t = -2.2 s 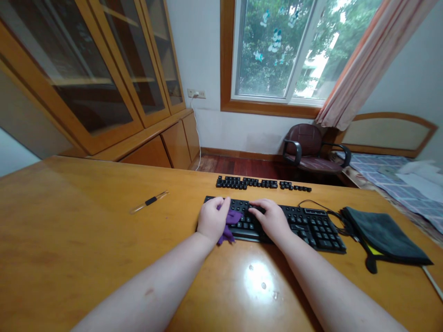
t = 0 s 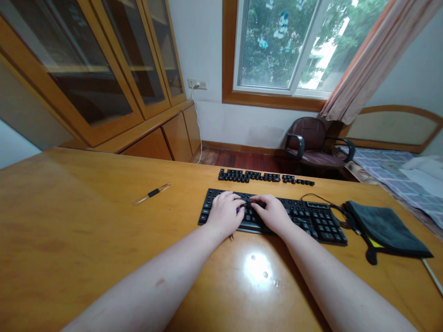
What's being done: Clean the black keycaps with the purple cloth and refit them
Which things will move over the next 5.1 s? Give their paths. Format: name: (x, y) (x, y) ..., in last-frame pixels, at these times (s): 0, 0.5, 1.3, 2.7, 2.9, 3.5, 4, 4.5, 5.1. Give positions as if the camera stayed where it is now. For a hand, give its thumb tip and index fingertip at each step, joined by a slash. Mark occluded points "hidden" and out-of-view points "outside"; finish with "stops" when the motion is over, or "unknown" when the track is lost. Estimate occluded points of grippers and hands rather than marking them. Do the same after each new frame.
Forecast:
left hand: (243, 208)/(246, 203) (243, 209)/(248, 204) (244, 210)/(249, 206) (238, 204)/(247, 192) (243, 196)/(246, 191) (248, 180)/(248, 177) (250, 182)/(250, 180) (246, 202)/(249, 196) (247, 200)/(250, 193)
right hand: (253, 205)/(249, 200) (251, 206)/(248, 202) (252, 205)/(250, 206) (270, 192)/(267, 196) (271, 193)/(270, 198) (271, 193)/(269, 199) (271, 192)/(269, 198) (265, 193)/(260, 195) (254, 203)/(251, 194)

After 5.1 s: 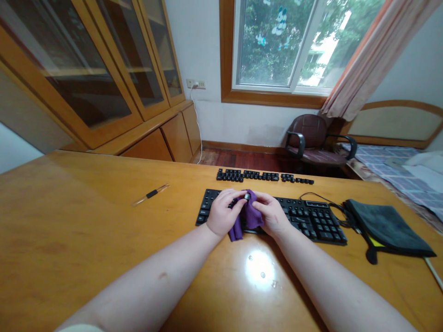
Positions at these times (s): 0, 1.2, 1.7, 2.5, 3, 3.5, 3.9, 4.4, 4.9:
purple cloth: (248, 216) (251, 210) (250, 212) (247, 214) (251, 205) (243, 216) stops
right hand: (251, 203)/(249, 194) (254, 200)/(254, 196) (252, 200)/(252, 196) (250, 202)/(247, 198) (258, 193)/(256, 191) (250, 199)/(251, 199) (249, 199)/(252, 200) (249, 199)/(253, 200) (254, 200)/(256, 196)

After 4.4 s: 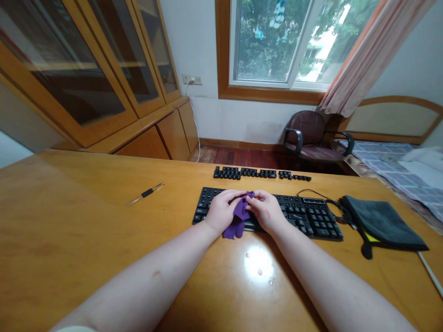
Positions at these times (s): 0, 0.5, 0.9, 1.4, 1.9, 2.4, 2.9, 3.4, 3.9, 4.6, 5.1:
purple cloth: (239, 218) (240, 217) (256, 265) stops
black keycap: hidden (243, 195) (235, 192) (238, 200) (240, 203) (240, 203) hidden hidden hidden hidden hidden
left hand: (240, 199)/(246, 193) (244, 198)/(243, 190) (235, 194)/(238, 188) (236, 201)/(240, 198) (239, 205)/(242, 202) (238, 204)/(241, 201) (237, 202)/(241, 201) (238, 204)/(242, 202) (240, 203)/(241, 201) (239, 204)/(240, 204) (229, 194)/(219, 186)
right hand: (246, 198)/(249, 198) (251, 198)/(253, 195) (256, 251)/(248, 248) (250, 255)/(243, 253) stops

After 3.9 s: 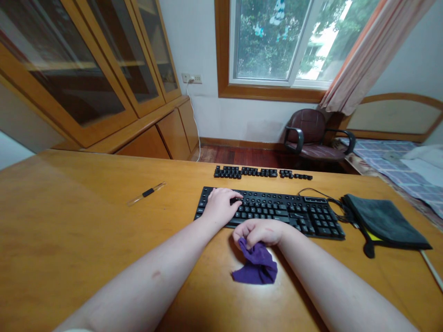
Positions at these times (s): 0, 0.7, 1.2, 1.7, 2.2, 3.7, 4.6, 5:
purple cloth: (257, 264) (256, 264) (257, 265) (257, 266) (256, 265) (233, 224) stops
left hand: (241, 202)/(242, 200) (239, 203)/(241, 203) (230, 193)/(220, 186) (229, 184)/(229, 178) (241, 178)/(240, 175) (233, 205)/(233, 198) (233, 205)/(235, 198) (234, 207)/(239, 202)
right hand: (249, 251)/(242, 248) (248, 251)/(243, 248) (249, 252)/(243, 250) (249, 254)/(242, 251) (248, 254)/(241, 251) (244, 204)/(239, 196) (241, 208)/(242, 198) (238, 210)/(237, 204)

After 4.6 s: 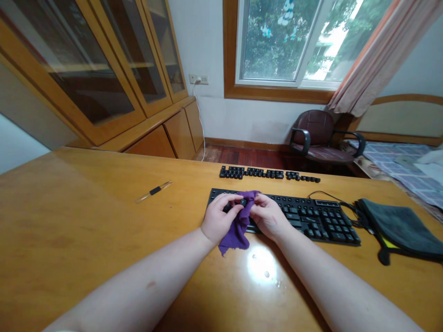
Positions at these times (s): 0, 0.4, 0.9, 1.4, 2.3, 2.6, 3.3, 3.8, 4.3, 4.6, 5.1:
right hand: (248, 209)/(249, 199) (245, 211)/(244, 204) (246, 210)/(246, 206) (258, 201)/(252, 199) (246, 210)/(244, 201) (249, 206)/(247, 202) (253, 204)/(247, 202) (247, 209)/(246, 203) (248, 206)/(246, 202) (250, 204)/(248, 201) (247, 214)/(246, 208)

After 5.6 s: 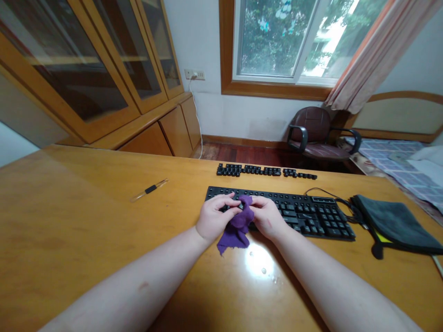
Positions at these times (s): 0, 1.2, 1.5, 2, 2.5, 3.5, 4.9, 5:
purple cloth: (237, 226) (238, 228) (238, 227) (238, 228) (238, 224) (236, 262) stops
right hand: (243, 210)/(240, 205) (246, 204)/(241, 203) (244, 209)/(243, 205) (244, 205)/(241, 203) (245, 204)/(243, 201) (236, 271)/(233, 268) (233, 264)/(231, 261) (234, 264)/(231, 262)

